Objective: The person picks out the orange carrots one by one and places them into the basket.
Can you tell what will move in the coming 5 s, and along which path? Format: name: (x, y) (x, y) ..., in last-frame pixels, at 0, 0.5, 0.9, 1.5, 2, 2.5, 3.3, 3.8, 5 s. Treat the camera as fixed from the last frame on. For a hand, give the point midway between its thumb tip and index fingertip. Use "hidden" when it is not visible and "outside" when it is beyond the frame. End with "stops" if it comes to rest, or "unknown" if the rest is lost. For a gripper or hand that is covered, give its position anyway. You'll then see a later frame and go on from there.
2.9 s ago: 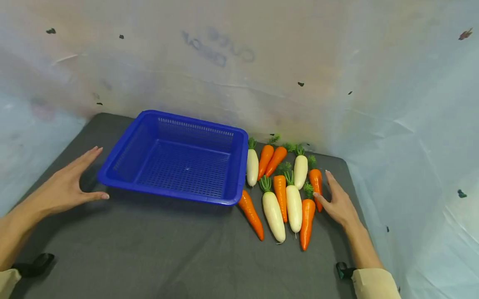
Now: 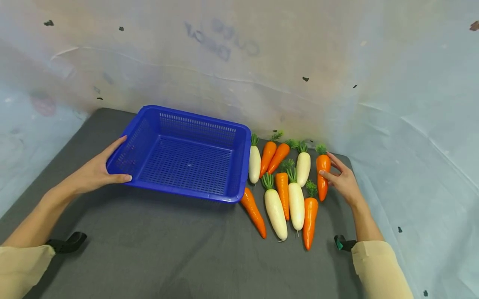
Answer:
orange carrot: (323, 174) (315, 168) (305, 166) (277, 156) (250, 148) (222, 146) (187, 149) (165, 146) (156, 159)
right hand: (322, 162) (314, 156) (304, 153) (275, 142) (246, 134) (216, 133) (180, 135) (160, 133) (157, 146)

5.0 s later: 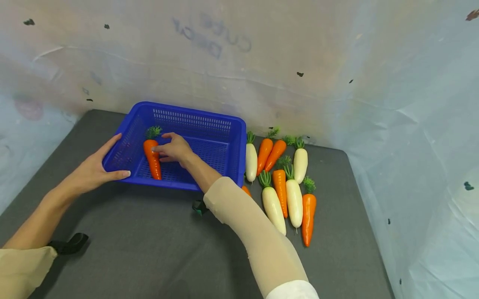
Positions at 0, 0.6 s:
right hand: (152, 143) (158, 135)

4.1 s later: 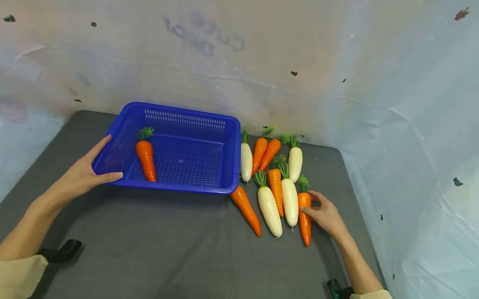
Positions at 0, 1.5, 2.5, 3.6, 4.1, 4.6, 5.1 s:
orange carrot: (305, 217) (285, 178) (226, 147) (177, 153) (166, 156) (160, 158) (162, 159)
right hand: (302, 200) (286, 162) (223, 131) (170, 137) (159, 140) (155, 147) (160, 147)

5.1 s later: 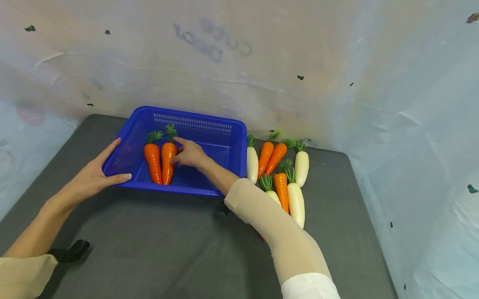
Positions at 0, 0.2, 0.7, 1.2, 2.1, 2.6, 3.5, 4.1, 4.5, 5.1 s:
orange carrot: (281, 193) (281, 193) (281, 193) (281, 193) (281, 193) (281, 193) (281, 194) (285, 193) (290, 188) (283, 164)
white radish: (296, 205) (296, 205) (296, 205) (296, 205) (296, 205) (296, 205) (306, 205) (312, 205) (317, 210) (298, 193)
right hand: (168, 150) (173, 143) (193, 125) (222, 129) (272, 160) (284, 172) (277, 179) (279, 180) (286, 174) (280, 149)

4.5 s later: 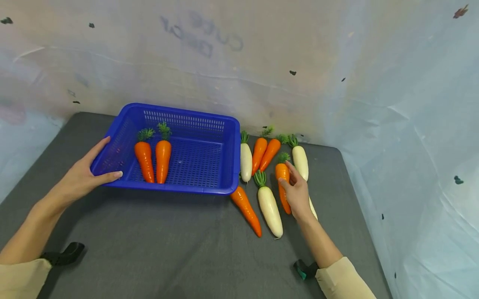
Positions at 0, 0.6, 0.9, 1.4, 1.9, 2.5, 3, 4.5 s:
orange carrot: (284, 185) (277, 162) (261, 154) (231, 145) (211, 144) (187, 155) (176, 162) (172, 161)
white radish: (311, 208) (293, 195) stops
right hand: (280, 170) (274, 146) (257, 138) (225, 128) (204, 127) (179, 142) (165, 150) (193, 129)

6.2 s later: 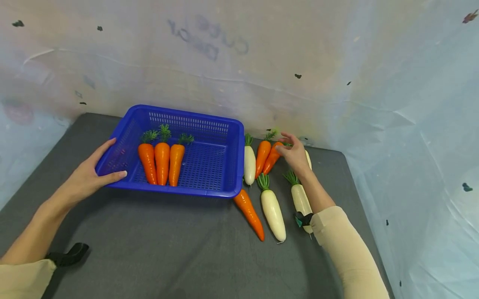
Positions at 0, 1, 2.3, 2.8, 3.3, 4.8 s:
orange carrot: (273, 156) (274, 156) (280, 149) (270, 140) (245, 139) (196, 159)
right hand: (276, 139) (273, 147) (279, 141) (269, 130) (243, 127) (189, 148)

